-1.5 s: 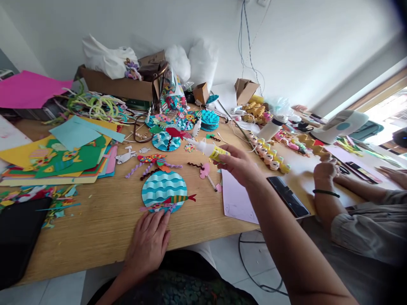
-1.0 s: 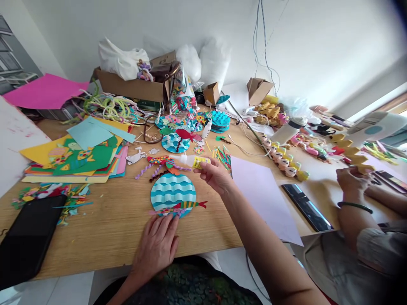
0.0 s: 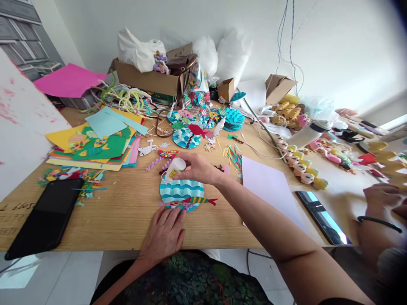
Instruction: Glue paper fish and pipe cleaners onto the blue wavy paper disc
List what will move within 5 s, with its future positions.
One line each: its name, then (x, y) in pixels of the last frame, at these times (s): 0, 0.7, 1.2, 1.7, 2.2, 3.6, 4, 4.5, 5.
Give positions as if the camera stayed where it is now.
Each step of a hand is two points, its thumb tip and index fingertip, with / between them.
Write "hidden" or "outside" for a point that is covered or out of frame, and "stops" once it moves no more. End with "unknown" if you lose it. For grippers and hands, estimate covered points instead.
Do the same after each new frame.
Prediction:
small glue bottle with yellow label: (175, 169) (167, 171) (167, 173) (167, 174) (167, 171) (164, 173) (165, 172) stops
right hand: (172, 179)/(171, 167) (164, 183)/(164, 173) (164, 185)/(164, 175) (165, 186)/(161, 174) (164, 182)/(162, 172) (160, 183)/(158, 175) (160, 183)/(159, 175) (166, 181)/(163, 170) (164, 183)/(160, 171)

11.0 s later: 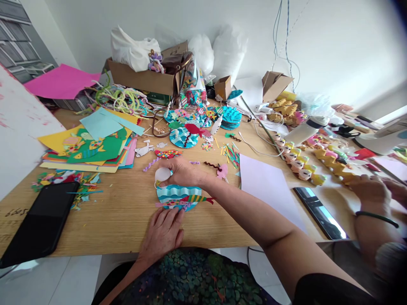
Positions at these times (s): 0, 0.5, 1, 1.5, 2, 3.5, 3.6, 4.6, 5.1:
small glue bottle with yellow label: (162, 175) (162, 174) (164, 172) (162, 173) (163, 173) (173, 167) (174, 166) (187, 175) (186, 175)
right hand: (161, 187)/(161, 180) (161, 186)/(160, 178) (160, 185)/(157, 176) (159, 187)/(157, 176) (160, 186)/(156, 174) (167, 181)/(168, 169) (169, 180)/(170, 168) (182, 187)/(184, 177) (182, 186)/(185, 178)

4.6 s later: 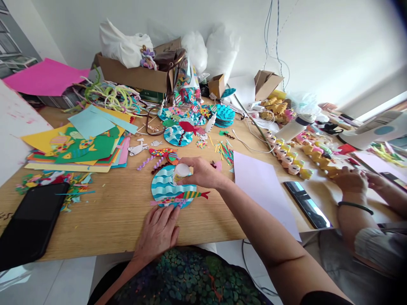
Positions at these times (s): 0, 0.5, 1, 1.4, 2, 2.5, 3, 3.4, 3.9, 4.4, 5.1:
small glue bottle with yellow label: (182, 172) (180, 172) (179, 173) (177, 174) (178, 174) (185, 171) (201, 169) (201, 173) (183, 174) stops
right hand: (176, 184)/(179, 174) (176, 183)/(179, 175) (175, 184)/(178, 176) (175, 184)/(177, 176) (175, 184)/(177, 176) (179, 182)/(181, 174) (195, 178)/(196, 170) (194, 182)/(196, 173) (178, 185)/(181, 176) stops

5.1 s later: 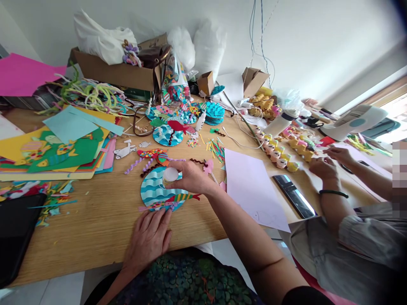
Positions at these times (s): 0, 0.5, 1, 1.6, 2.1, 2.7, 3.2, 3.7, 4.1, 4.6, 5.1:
small glue bottle with yellow label: (170, 176) (182, 171) (192, 173) (190, 175) (191, 174) (191, 175) (193, 174) stops
right hand: (167, 187)/(169, 178) (175, 182)/(177, 171) (186, 184)/(188, 174) (183, 184)/(189, 178) (184, 183)/(188, 177) (184, 184)/(188, 178) (186, 184)/(190, 177) stops

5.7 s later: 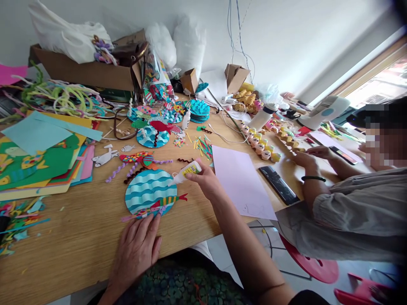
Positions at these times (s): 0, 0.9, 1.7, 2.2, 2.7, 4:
small glue bottle with yellow label: (188, 172) (191, 170) (210, 137) (200, 132) (197, 148) (195, 151)
right hand: (186, 175)/(190, 170) (198, 167)/(196, 166) (213, 139)/(212, 138) (202, 138)/(200, 136) (199, 153)/(200, 153) (201, 152)/(198, 150)

